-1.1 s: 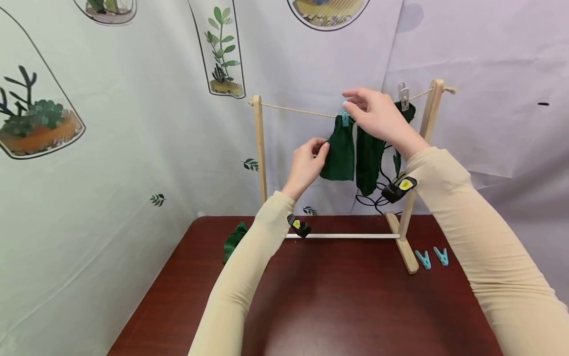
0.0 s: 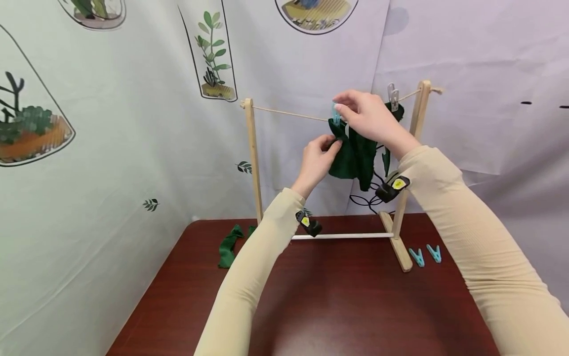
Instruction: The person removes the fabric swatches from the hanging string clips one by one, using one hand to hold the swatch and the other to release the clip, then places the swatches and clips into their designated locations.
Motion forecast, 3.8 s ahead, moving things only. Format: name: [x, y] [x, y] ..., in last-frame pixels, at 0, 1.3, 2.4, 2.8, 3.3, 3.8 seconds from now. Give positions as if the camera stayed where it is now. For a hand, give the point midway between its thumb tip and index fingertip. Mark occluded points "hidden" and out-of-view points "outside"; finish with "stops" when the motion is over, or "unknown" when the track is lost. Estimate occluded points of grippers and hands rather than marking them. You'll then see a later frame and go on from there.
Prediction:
green fabric swatch: [342, 153] [324, 145] [222, 141] [208, 167] [205, 202] [207, 220]
light blue clothespin: [336, 114] [349, 98] [441, 88] [468, 110] [475, 153] [477, 185]
left hand: [339, 139] [318, 132] [209, 128] [194, 156] [196, 194] [198, 213]
right hand: [332, 100] [349, 81] [452, 63] [480, 86] [485, 135] [487, 172]

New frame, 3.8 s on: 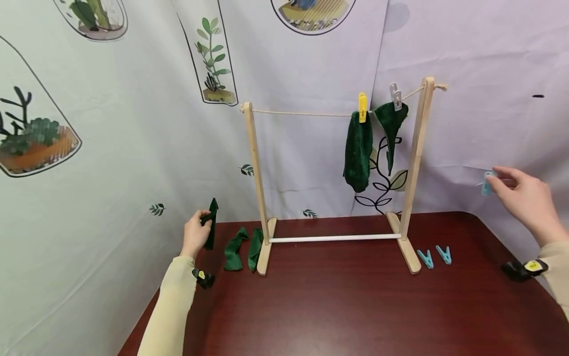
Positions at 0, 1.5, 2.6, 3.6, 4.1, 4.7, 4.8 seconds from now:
green fabric swatch: [211, 223] [214, 247] [214, 248] stops
light blue clothespin: [487, 184] [470, 254] [465, 256] [468, 259] stops
left hand: [203, 217] [205, 248] [205, 249] [206, 239] [203, 230] [220, 203] [221, 196]
right hand: [498, 170] [469, 246] [466, 248] [473, 228] [470, 212] [459, 193] [458, 187]

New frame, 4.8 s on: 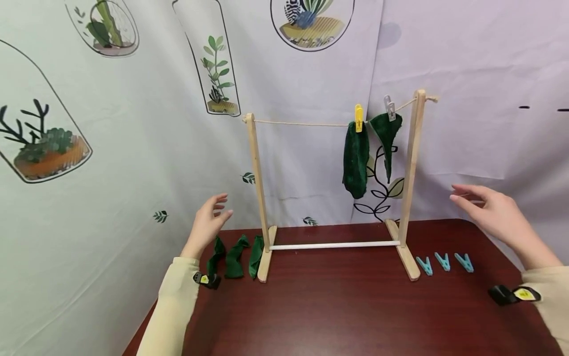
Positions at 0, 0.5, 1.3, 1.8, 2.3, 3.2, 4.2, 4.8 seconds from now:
left hand: [223, 202] [216, 166] [289, 162] [335, 170] [345, 162] [359, 161] [352, 164] [351, 164]
right hand: [452, 192] [455, 150] [406, 105] [376, 90] [362, 94] [354, 100] [355, 104] [355, 106]

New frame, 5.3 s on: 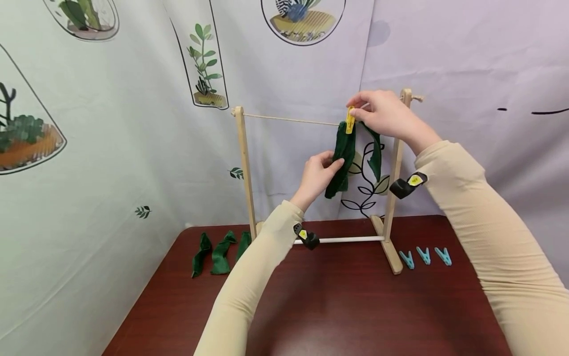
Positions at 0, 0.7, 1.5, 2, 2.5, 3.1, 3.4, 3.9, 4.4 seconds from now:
long green fabric swatch: [342, 160] [341, 157] [336, 157] [324, 161] [306, 182] [280, 197] [261, 199] [229, 203] [200, 216]
yellow clothespin: [350, 121] [351, 116] [356, 106] [360, 109] [370, 115] [383, 126] [392, 134] [408, 145] [426, 153]
left hand: [341, 159] [338, 152] [333, 152] [322, 154] [308, 162] [284, 179] [263, 178] [230, 180] [201, 193]
right hand: [347, 104] [348, 101] [355, 88] [357, 94] [369, 101] [383, 113] [393, 120] [409, 133] [429, 145]

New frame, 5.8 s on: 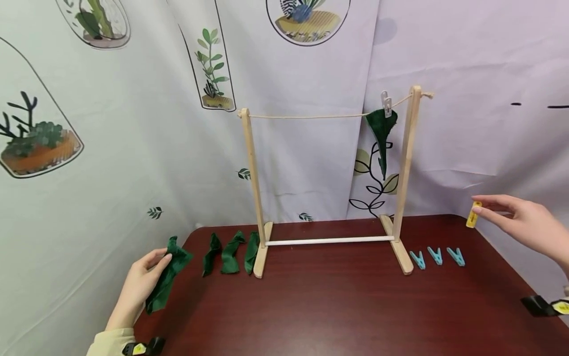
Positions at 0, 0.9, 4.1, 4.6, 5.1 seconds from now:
long green fabric swatch: [168, 274] [175, 298] [190, 295] [175, 302] [175, 302]
yellow clothespin: [474, 215] [494, 267] hidden [500, 294] [500, 294]
left hand: [163, 254] [166, 280] [172, 291] [177, 273] [202, 244]
right hand: [476, 207] [505, 255] unknown

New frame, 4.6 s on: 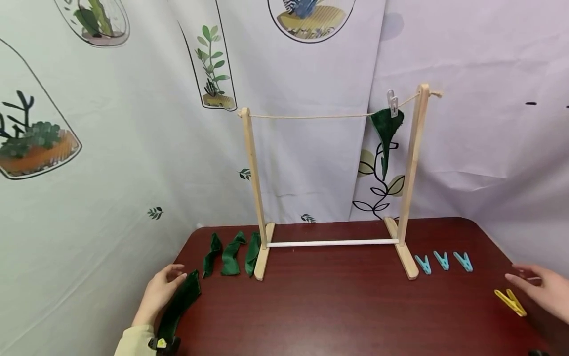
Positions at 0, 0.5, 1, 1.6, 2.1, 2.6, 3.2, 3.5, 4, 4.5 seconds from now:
left hand: [177, 274] [202, 246] [229, 224] [266, 200] [291, 179] [312, 161] [332, 141] [349, 136] [371, 129] [379, 126]

